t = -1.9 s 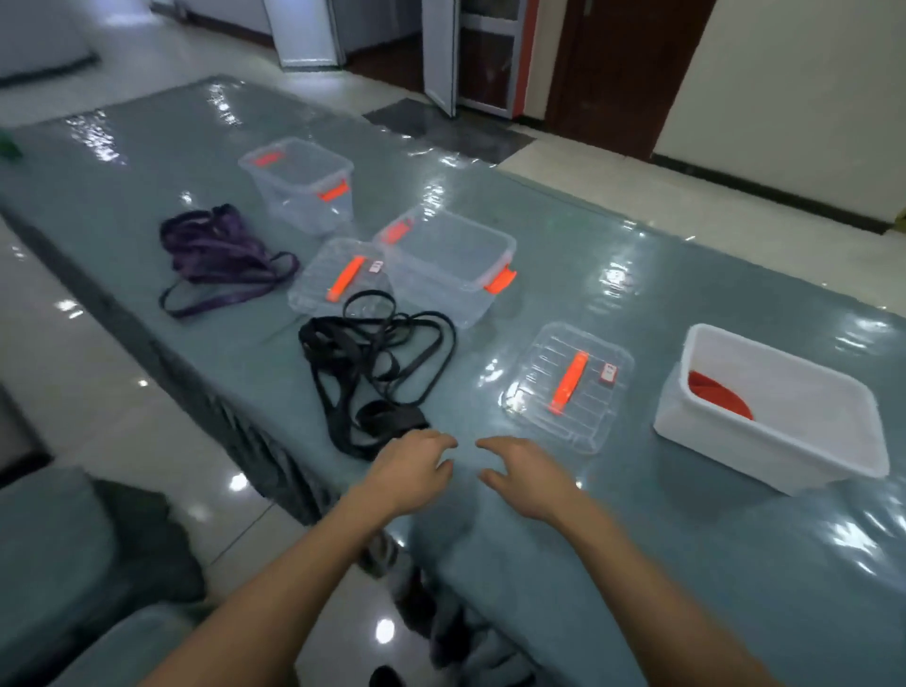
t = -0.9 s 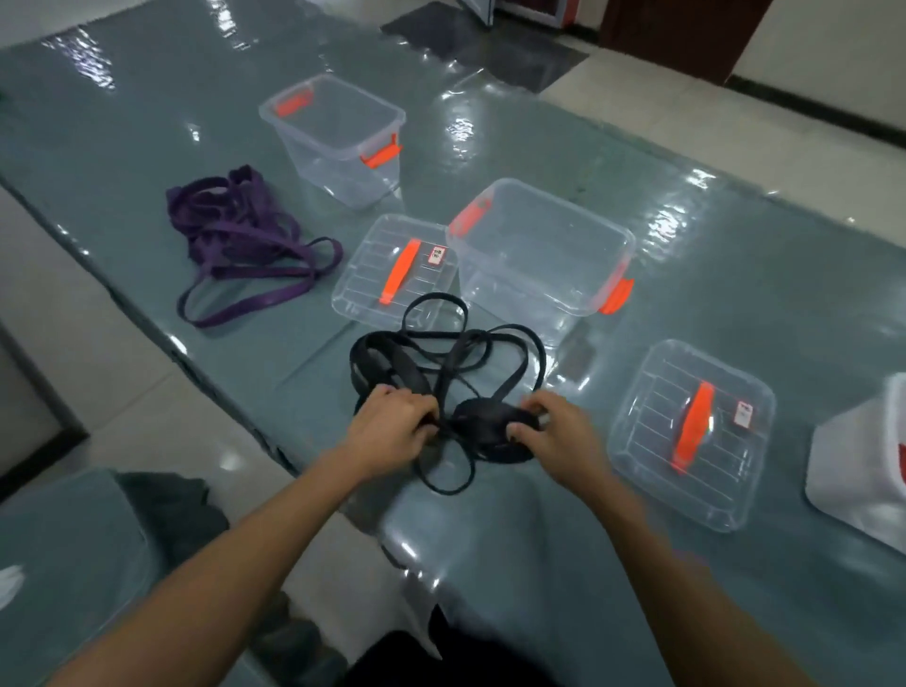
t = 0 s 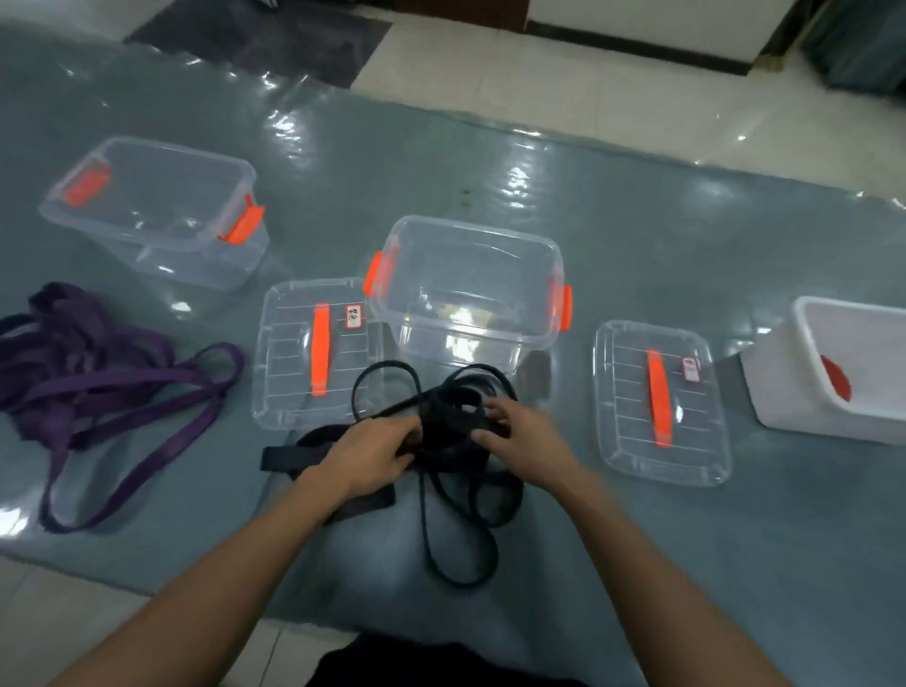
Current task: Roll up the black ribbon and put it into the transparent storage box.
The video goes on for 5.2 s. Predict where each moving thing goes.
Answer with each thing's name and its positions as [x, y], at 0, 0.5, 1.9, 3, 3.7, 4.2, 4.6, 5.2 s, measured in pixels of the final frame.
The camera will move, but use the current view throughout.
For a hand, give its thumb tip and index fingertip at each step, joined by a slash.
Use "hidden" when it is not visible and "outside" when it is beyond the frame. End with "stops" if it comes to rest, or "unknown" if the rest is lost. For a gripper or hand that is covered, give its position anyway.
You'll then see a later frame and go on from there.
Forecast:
wide black ribbon: [411, 446] [400, 435] [379, 429] [398, 405] [384, 425] [389, 436] [412, 426] [402, 431]
left hand: [411, 456]/[412, 443] [415, 412]/[416, 409] [431, 311]/[418, 331] [451, 281]/[476, 305] [440, 300]/[444, 320] [456, 331]/[458, 314] [456, 328]/[455, 305] [437, 348]/[447, 324]
right hand: [473, 435]/[484, 402] [460, 396]/[471, 381] [500, 345]/[494, 334] [484, 265]/[478, 233] [492, 314]/[474, 278] [497, 306]/[503, 308] [454, 308]/[456, 307] [442, 340]/[457, 324]

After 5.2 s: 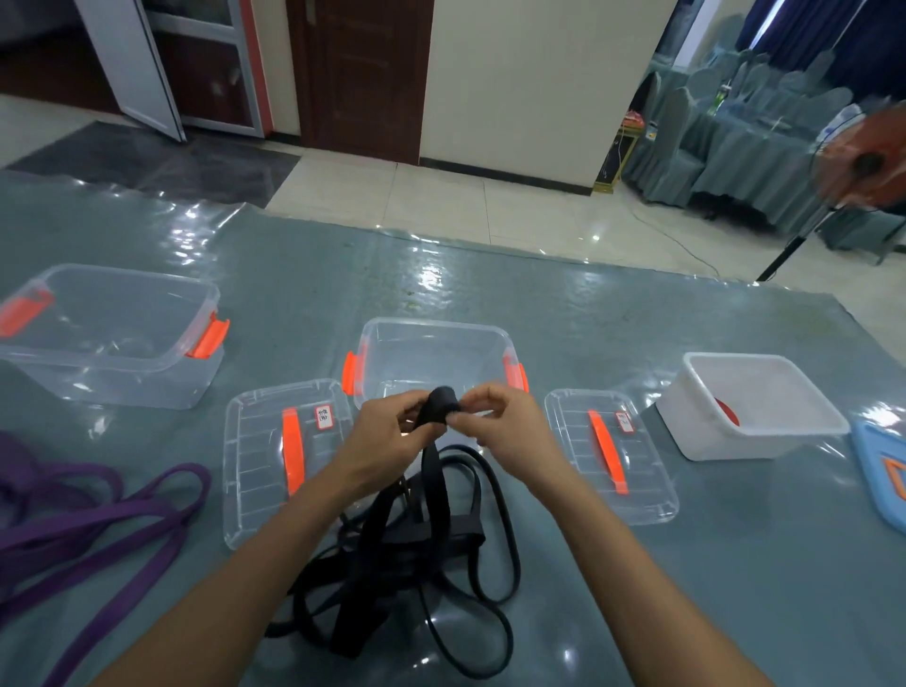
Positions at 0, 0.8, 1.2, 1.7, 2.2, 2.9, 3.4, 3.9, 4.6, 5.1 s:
wide black ribbon: [422, 510] [423, 504] [415, 502] [438, 476] [417, 491] [442, 477] [462, 434] [434, 436] [458, 409] [460, 398]
left hand: [443, 426]/[450, 403] [444, 413]/[444, 388] [433, 413]/[440, 389] [449, 396]/[440, 358] [442, 423]/[459, 397] [448, 428]/[449, 397] [462, 384]/[459, 349] [452, 401]/[458, 376] [471, 375]/[469, 353] [464, 391]/[470, 374]
right hand: [450, 417]/[458, 402] [452, 420]/[445, 396] [446, 425]/[440, 392] [466, 394]/[459, 373] [462, 431]/[455, 396] [470, 425]/[466, 404] [489, 390]/[479, 368] [479, 398]/[477, 370] [501, 371]/[488, 354] [490, 397]/[482, 361]

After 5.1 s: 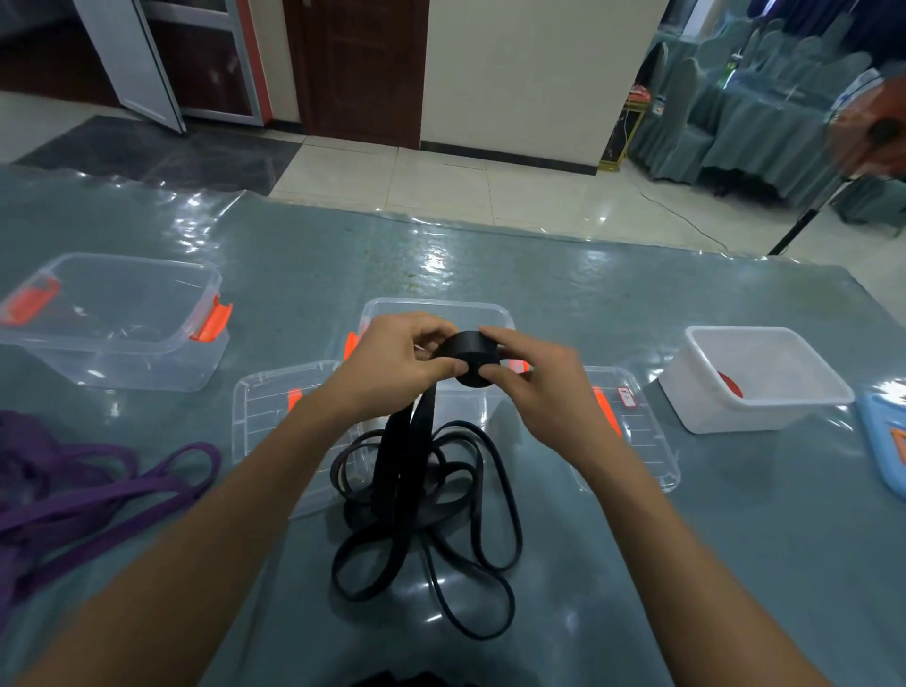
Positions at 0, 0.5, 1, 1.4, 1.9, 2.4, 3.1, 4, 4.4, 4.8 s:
wide black ribbon: [456, 371] [470, 351] [469, 358] [461, 365] [475, 358] [472, 399] [474, 389] [465, 386] [474, 344] [462, 382]
left hand: [460, 364]/[465, 347] [465, 348]/[458, 318] [457, 348]/[456, 316] [443, 361]/[448, 328] [460, 355]/[460, 318] [464, 395]/[476, 360] [452, 375]/[471, 345] [445, 379]/[457, 340] [455, 351]/[445, 310] [442, 376]/[451, 336]
right hand: [485, 370]/[477, 334] [493, 346]/[491, 326] [487, 356]/[490, 330] [483, 370]/[486, 346] [497, 371]/[507, 347] [488, 396]/[492, 373] [486, 398]/[481, 348] [482, 389]/[472, 347] [493, 355]/[499, 323] [474, 382]/[462, 336]

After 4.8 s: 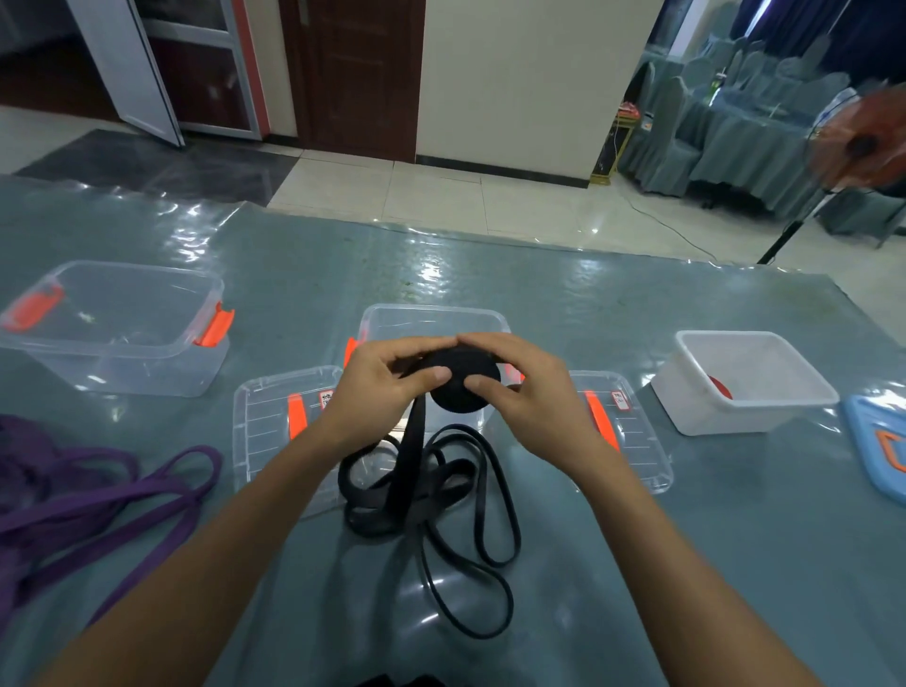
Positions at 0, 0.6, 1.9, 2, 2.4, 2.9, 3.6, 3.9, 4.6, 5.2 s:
wide black ribbon: [462, 380] [471, 346] [487, 365] [492, 367] [520, 397] [572, 400] [631, 393] [620, 410] [620, 393] [614, 359]
left hand: [442, 374]/[451, 336] [451, 352]/[446, 305] [473, 373]/[463, 329] [477, 375]/[469, 328] [509, 403]/[498, 358] [552, 399]/[555, 361] [618, 408]/[617, 360] [598, 415]/[601, 374] [607, 395]/[598, 354] [595, 368]/[600, 338]
right hand: [473, 379]/[462, 335] [489, 350]/[499, 332] [506, 378]/[510, 332] [508, 380]/[515, 335] [540, 404]/[535, 361] [581, 407]/[594, 378] [639, 399]/[655, 373] [631, 417]/[649, 373] [633, 401]/[643, 369] [615, 395]/[621, 361]

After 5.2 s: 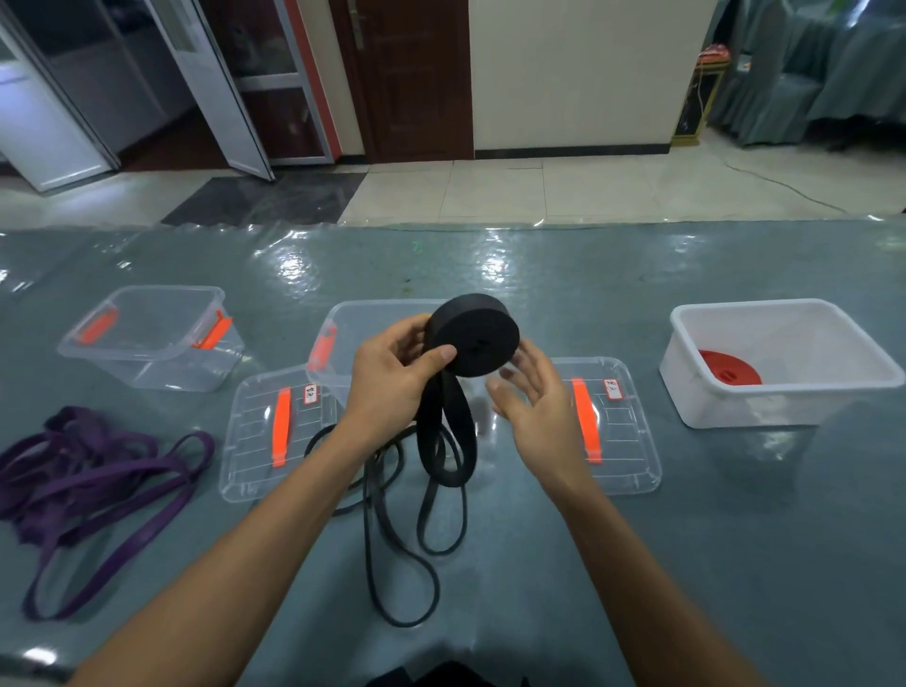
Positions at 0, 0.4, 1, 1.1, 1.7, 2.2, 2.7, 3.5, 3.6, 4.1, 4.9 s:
wide black ribbon: [471, 340] [441, 298] [370, 309] [355, 302] [422, 367] [430, 369] [435, 360] [439, 349] [439, 368] [443, 347] [399, 411]
left hand: [452, 350]/[450, 318] [414, 309]/[409, 283] [351, 318]/[354, 309] [337, 316]/[348, 314] [401, 365]/[412, 338] [411, 355]/[404, 326] [408, 360]/[408, 320] [418, 336]/[430, 304] [418, 350]/[438, 321] [425, 339]/[422, 302] [390, 383]/[390, 370]
right hand: [492, 378]/[511, 342] [447, 421]/[458, 401] [445, 420]/[432, 420] [447, 435]/[430, 434] [450, 382]/[458, 336] [452, 362]/[449, 323] [454, 370]/[458, 313] [460, 355]/[474, 316] [457, 373]/[460, 323] [462, 359]/[477, 324] [397, 449]/[401, 372]

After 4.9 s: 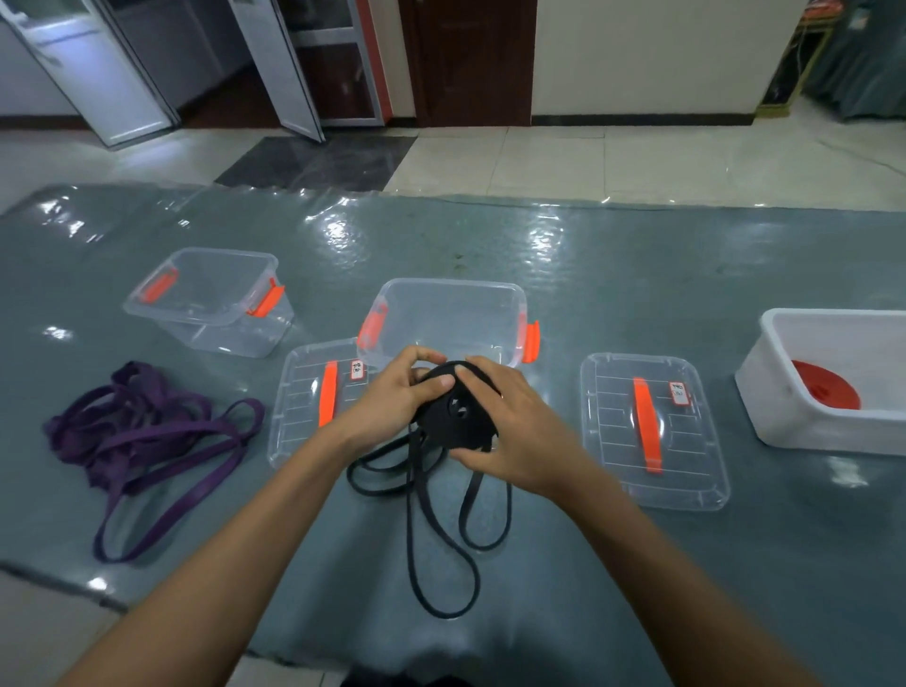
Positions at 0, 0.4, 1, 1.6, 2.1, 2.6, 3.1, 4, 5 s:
wide black ribbon: [457, 407] [424, 382] [424, 320] [425, 331] [417, 339] [425, 350] stops
thin black ribbon: [429, 503] [429, 503] [429, 503] [429, 503] [429, 503] [429, 503] [449, 488] [437, 490] [438, 481]
left hand: [450, 375]/[449, 361] [421, 359]/[414, 338] [400, 313]/[407, 302] [405, 330]/[413, 324] [403, 333]/[404, 346] [395, 334]/[400, 335] [408, 421]/[415, 415] [452, 464]/[459, 433] [573, 384]/[571, 386]
right hand: [453, 447]/[462, 365] [410, 419]/[426, 338] [407, 340]/[432, 295] [415, 347]/[421, 317] [419, 365]/[420, 340] [421, 360]/[421, 329] [468, 394]/[462, 385] [517, 472]/[518, 464] [604, 365]/[589, 341]

